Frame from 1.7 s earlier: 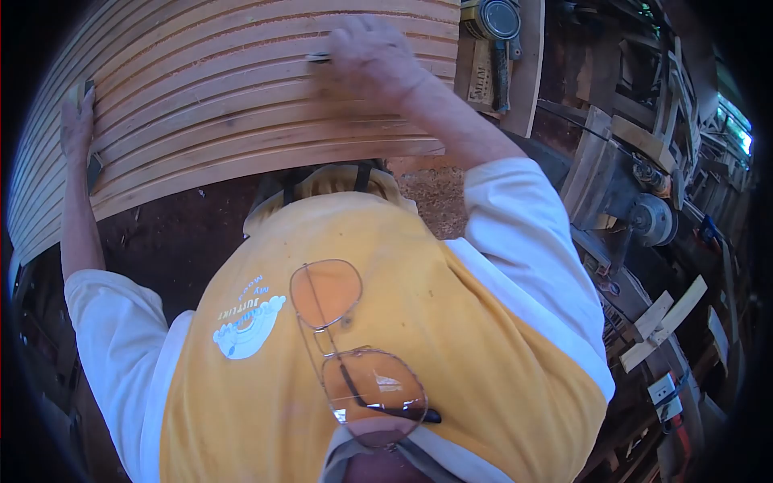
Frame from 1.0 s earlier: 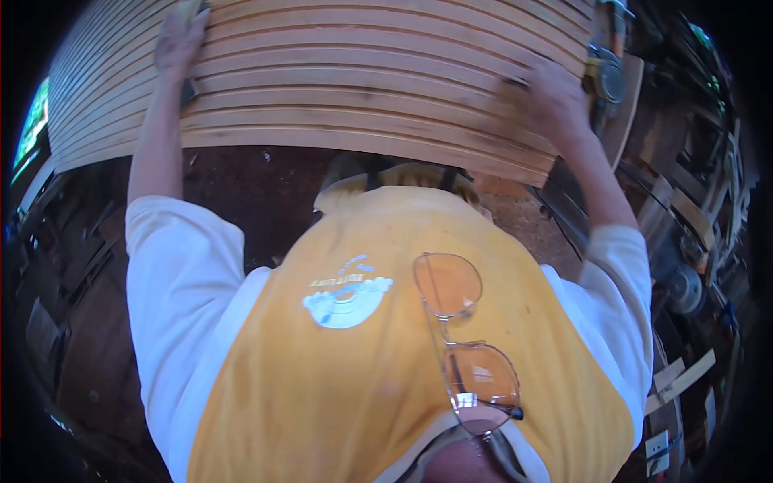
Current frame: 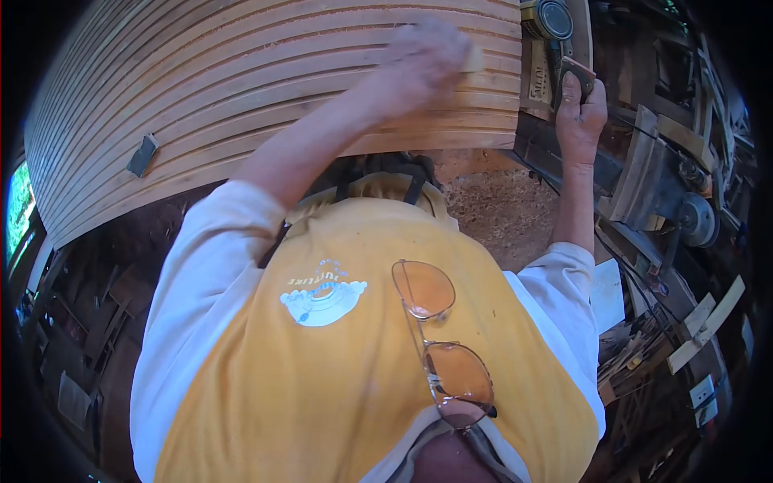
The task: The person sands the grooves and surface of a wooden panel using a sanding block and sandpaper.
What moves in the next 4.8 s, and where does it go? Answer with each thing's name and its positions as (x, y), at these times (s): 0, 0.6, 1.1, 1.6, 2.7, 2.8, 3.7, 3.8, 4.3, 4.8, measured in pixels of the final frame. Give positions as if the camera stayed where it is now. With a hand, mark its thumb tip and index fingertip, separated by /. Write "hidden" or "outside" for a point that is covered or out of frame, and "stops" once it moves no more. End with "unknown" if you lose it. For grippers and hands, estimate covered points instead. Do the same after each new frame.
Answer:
wooden sanding block: (470, 58) (485, 61) (173, 130) (128, 163) (122, 165) (122, 166) (117, 174) (118, 172) (118, 188) (117, 191)
folded dark sandpaper: (577, 77) (518, 54) (367, 50) (329, 53) (119, 141) (128, 133) (138, 125) (109, 146) (113, 145) (145, 121)
left hand: (458, 70)/(457, 54) (461, 67)/(468, 49) (185, 132)/(161, 130) (138, 162)/(121, 176) (132, 163)/(117, 173) (132, 163)/(117, 173) (126, 170)/(114, 183) (127, 170)/(114, 182) (126, 186)/(112, 192) (125, 190)/(110, 194)
right hand: (566, 73)/(573, 70) (514, 60)/(528, 55) (385, 52)/(390, 37) (340, 49)/(340, 38) (129, 145)/(131, 137) (136, 129)/(140, 124) (141, 129)/(144, 119) (114, 152)/(118, 137) (118, 146)/(118, 141) (146, 120)/(148, 114)

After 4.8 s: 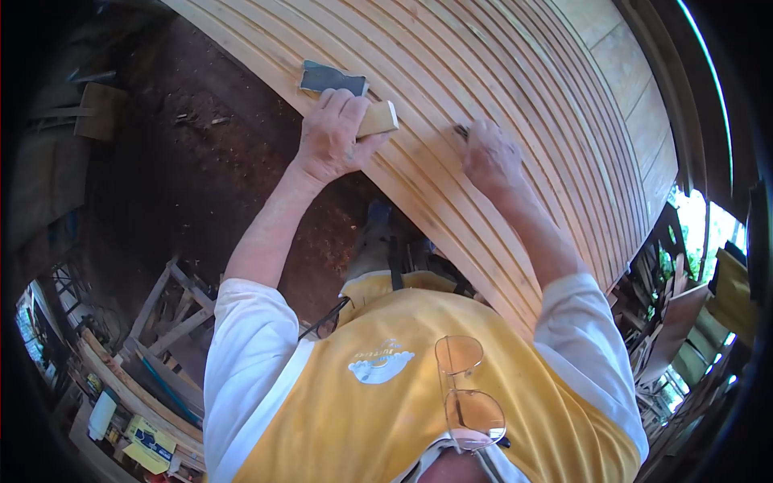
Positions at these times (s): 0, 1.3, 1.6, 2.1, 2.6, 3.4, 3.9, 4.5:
wooden sanding block: (377, 118) (385, 110) (457, 118) (578, 328) (473, 167) hidden hidden hidden
folded dark sandpaper: (463, 132) (439, 101) (533, 234) (589, 345) (568, 290) (554, 254) (540, 226) (566, 273)
left hand: (381, 132)/(369, 108) (393, 124)/(377, 100) (459, 132)/(452, 109) (568, 326)/(577, 323) (476, 183)/(463, 164) (483, 190)/(482, 168) (479, 186)/(470, 162) (470, 182)/(469, 153)
right hand: (469, 138)/(471, 134) (443, 119)/(450, 113) (534, 237)/(538, 234) (586, 342)/(589, 341) (568, 294)/(574, 289) (528, 184)/(525, 178) (544, 235)/(548, 230) (563, 281)/(572, 279)

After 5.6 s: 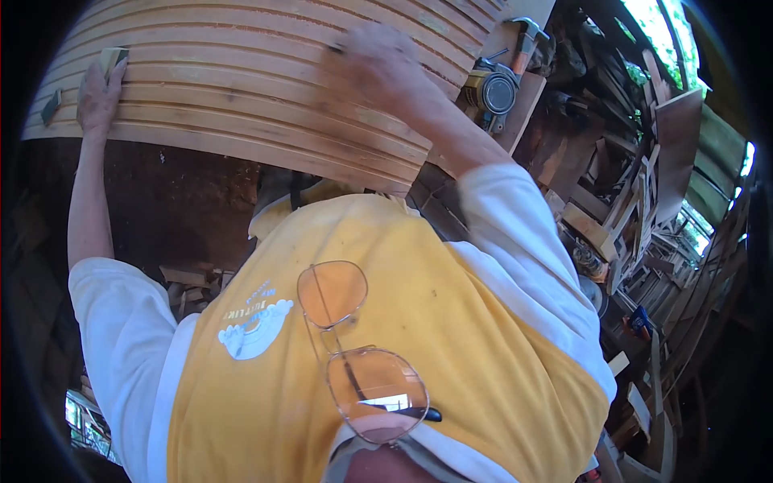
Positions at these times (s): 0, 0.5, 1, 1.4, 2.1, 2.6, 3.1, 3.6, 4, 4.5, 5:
folded dark sandpaper: (337, 50) (377, 65) (347, 53) (280, 34) (361, 60) (381, 64) (306, 39) (359, 60) (404, 77) (372, 62) (317, 43)
right hand: (354, 58)/(355, 50) (382, 72)/(396, 66) (360, 58)/(367, 52) (294, 38)/(295, 28) (367, 71)/(382, 58) (378, 70)/(394, 62) (317, 51)/(324, 40) (359, 71)/(376, 61) (387, 72)/(403, 66) (366, 65)/(377, 55) (337, 47)/(334, 40)

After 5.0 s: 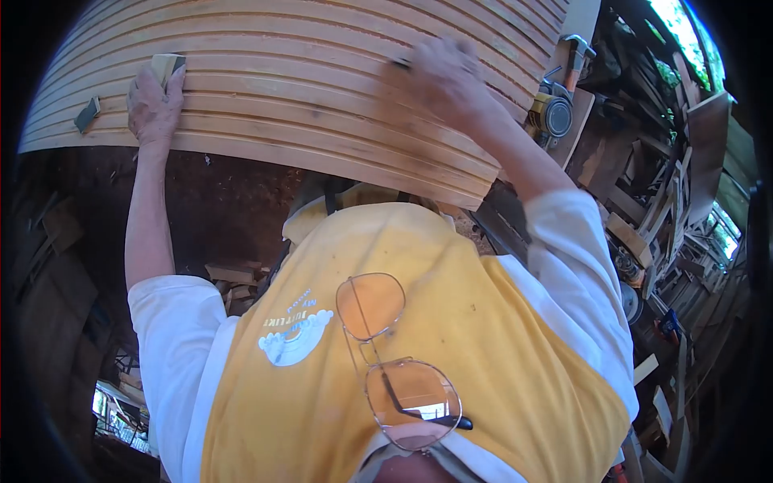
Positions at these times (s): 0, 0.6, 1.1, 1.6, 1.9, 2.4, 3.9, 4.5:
wooden sanding block: (167, 68) (166, 68) (163, 68) (314, 43) (537, 155) (518, 126) (138, 107) (134, 105)
folded dark sandpaper: (402, 64) (453, 89) (451, 86) (557, 111) (616, 136) (557, 116) (210, 33) (149, 37)
left hand: (181, 69)/(152, 76) (182, 70)/(151, 72) (178, 69)/(149, 73) (322, 57)/(311, 37) (516, 154)/(531, 147) (499, 130)/(507, 119) (147, 111)/(125, 120) (146, 108)/(126, 118)
right hand: (422, 70)/(419, 63) (446, 91)/(464, 81) (462, 98)/(469, 85) (496, 54)/(507, 56) (608, 132)/(604, 133) (549, 121)/(561, 124) (213, 42)/(225, 27) (153, 44)/(163, 31)

